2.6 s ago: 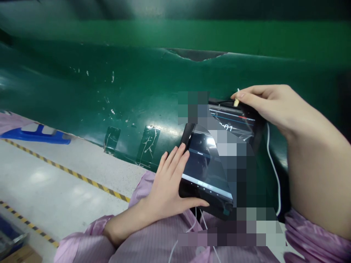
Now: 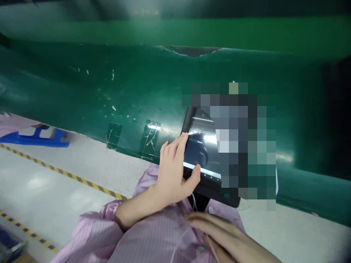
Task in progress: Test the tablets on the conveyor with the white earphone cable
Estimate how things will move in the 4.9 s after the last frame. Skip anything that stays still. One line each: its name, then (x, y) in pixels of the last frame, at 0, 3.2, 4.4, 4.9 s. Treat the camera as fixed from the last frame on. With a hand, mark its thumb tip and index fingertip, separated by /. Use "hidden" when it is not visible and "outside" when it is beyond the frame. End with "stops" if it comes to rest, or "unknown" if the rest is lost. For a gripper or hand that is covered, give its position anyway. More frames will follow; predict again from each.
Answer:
left hand: (197, 164)/(190, 132) (196, 165)/(190, 133) (197, 164)/(190, 132) (210, 172)/(192, 128)

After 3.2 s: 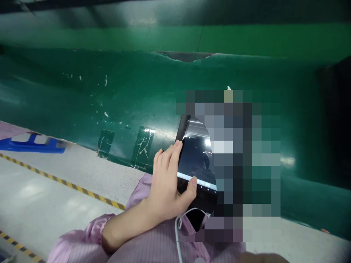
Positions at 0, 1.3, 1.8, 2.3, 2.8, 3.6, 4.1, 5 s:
white earphone cable: hidden hidden hidden (164, 239) (178, 237) (276, 186) (268, 151) (277, 168)
left hand: (191, 176)/(183, 142) (191, 174)/(183, 141) (206, 183)/(185, 137) (201, 179)/(183, 139) (195, 177)/(182, 141) (197, 191)/(181, 143) (192, 182)/(183, 144) (201, 196)/(178, 137)

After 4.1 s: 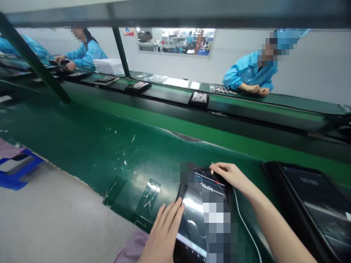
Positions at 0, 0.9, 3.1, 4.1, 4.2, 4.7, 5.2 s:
black tablet on foam pad: (203, 218) (206, 219) (246, 136) (255, 137) stops
black tablet on foam pad: (319, 201) (319, 201) hidden (211, 193) (201, 194) (185, 206) (184, 208)
white earphone cable: (242, 219) (253, 237) hidden outside outside (237, 167) (212, 151)
left hand: (188, 254)/(184, 202) outside/(183, 195) (238, 156)/(228, 131) (197, 198)/(193, 183) (185, 197)/(183, 183) (180, 243)/(164, 193) (177, 246)/(166, 193)

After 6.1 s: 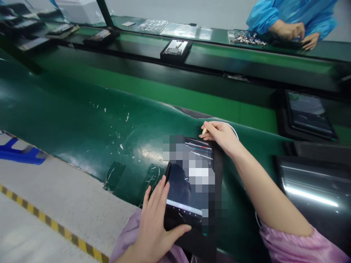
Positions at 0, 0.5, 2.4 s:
black tablet on foam pad: (189, 184) (189, 183) (188, 192)
white earphone cable: (233, 129) (228, 130) (254, 216)
right hand: (198, 122)/(200, 131) (192, 125)/(199, 136) (256, 180)/(246, 171)

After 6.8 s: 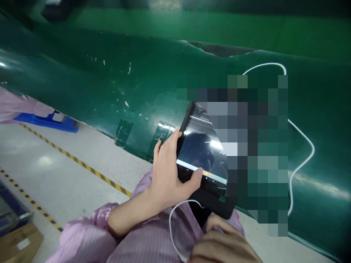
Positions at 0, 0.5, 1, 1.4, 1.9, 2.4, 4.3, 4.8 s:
black tablet on foam pad: (214, 148) (211, 150) (206, 158) (207, 152) (212, 146) (215, 146) (213, 158) (215, 167)
white earphone cable: hidden hidden (303, 156) (278, 173) (274, 172) (276, 172) (275, 179) hidden
left hand: (200, 166)/(182, 129) (197, 167)/(182, 131) (196, 169)/(183, 134) (205, 188)/(180, 133) (212, 201)/(181, 135) (210, 200)/(183, 133) (208, 197)/(181, 136) (197, 194)/(185, 147)

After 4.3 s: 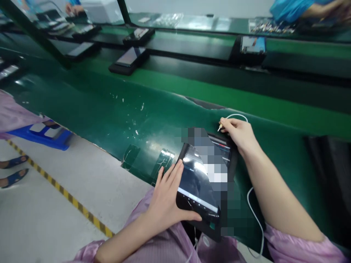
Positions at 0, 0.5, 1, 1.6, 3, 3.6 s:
black tablet on foam pad: (204, 180) (206, 186) (283, 98) (312, 87) stops
black tablet on foam pad: hidden hidden outside outside (207, 184) (206, 184)
white earphone cable: (250, 201) hidden hidden outside (289, 146) (279, 139)
left hand: (202, 219)/(181, 162) (192, 217)/(185, 171) (246, 125)/(245, 93) outside/(319, 170) (196, 217)/(187, 168) (177, 202)/(181, 176)

